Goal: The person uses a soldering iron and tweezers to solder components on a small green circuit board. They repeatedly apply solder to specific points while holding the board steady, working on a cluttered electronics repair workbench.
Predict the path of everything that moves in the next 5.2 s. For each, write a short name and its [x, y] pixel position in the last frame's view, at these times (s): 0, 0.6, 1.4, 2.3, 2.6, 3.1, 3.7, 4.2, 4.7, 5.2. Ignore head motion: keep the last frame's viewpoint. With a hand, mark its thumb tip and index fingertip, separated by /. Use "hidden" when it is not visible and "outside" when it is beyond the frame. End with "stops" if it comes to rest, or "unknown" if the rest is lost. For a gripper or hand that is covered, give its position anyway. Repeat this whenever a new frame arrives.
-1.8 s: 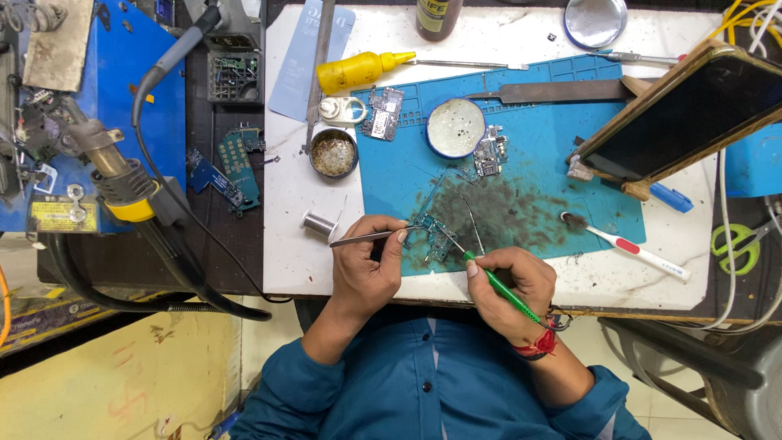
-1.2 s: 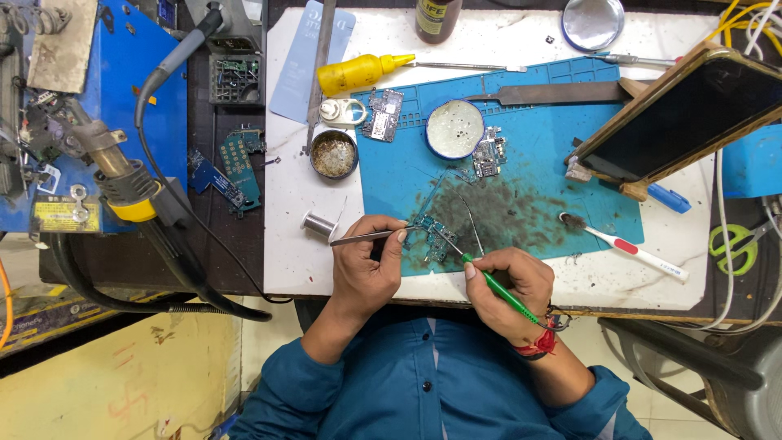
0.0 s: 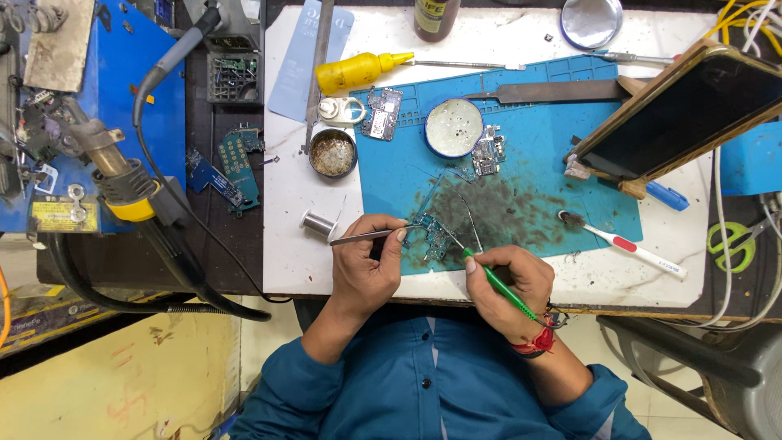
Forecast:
green-handled soldering iron: [490, 275] [487, 279] [489, 276] [491, 276] [492, 277] [482, 264] [449, 249] [447, 239] [477, 282] [474, 280]
metal tweezers: [374, 235] [373, 235] [373, 234] [373, 233] [373, 233] [371, 233] [339, 249] [351, 240] [371, 235] [371, 238]
small green circuit board with long narrow arm: [433, 232] [433, 232] [433, 232] [433, 232] [433, 232] [433, 232] [437, 222] [418, 213] [427, 210] [427, 210]
left hand: [402, 229]/[402, 225] [401, 229]/[400, 224] [402, 229]/[400, 224] [402, 229]/[400, 224] [403, 229]/[400, 224] [397, 227]/[397, 223] [364, 238]/[360, 230] [380, 234]/[376, 225] [397, 229]/[396, 219] [399, 230]/[400, 220]
right hand: [473, 259]/[479, 259] [472, 261]/[479, 260] [474, 261]/[480, 260] [477, 260]/[484, 261] [478, 261]/[485, 262] [463, 260]/[462, 235] [427, 251]/[432, 213] [421, 240]/[436, 207] [464, 273]/[468, 261] [458, 273]/[464, 262]

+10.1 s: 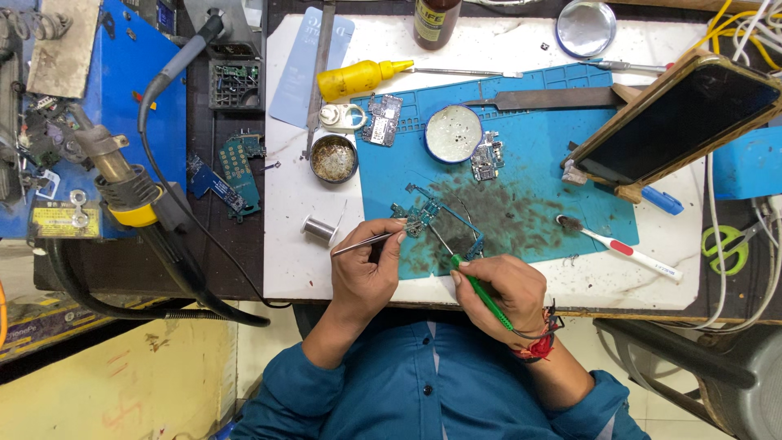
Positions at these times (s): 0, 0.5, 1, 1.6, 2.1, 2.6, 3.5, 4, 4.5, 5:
right hand: [460, 273]/[466, 263] [459, 270]/[466, 262] [459, 273]/[464, 264] [456, 276]/[462, 268] [455, 277]/[460, 267] [455, 277]/[459, 266] [455, 272]/[460, 260] [455, 272]/[461, 261] [460, 270]/[466, 260] [442, 287]/[461, 252]

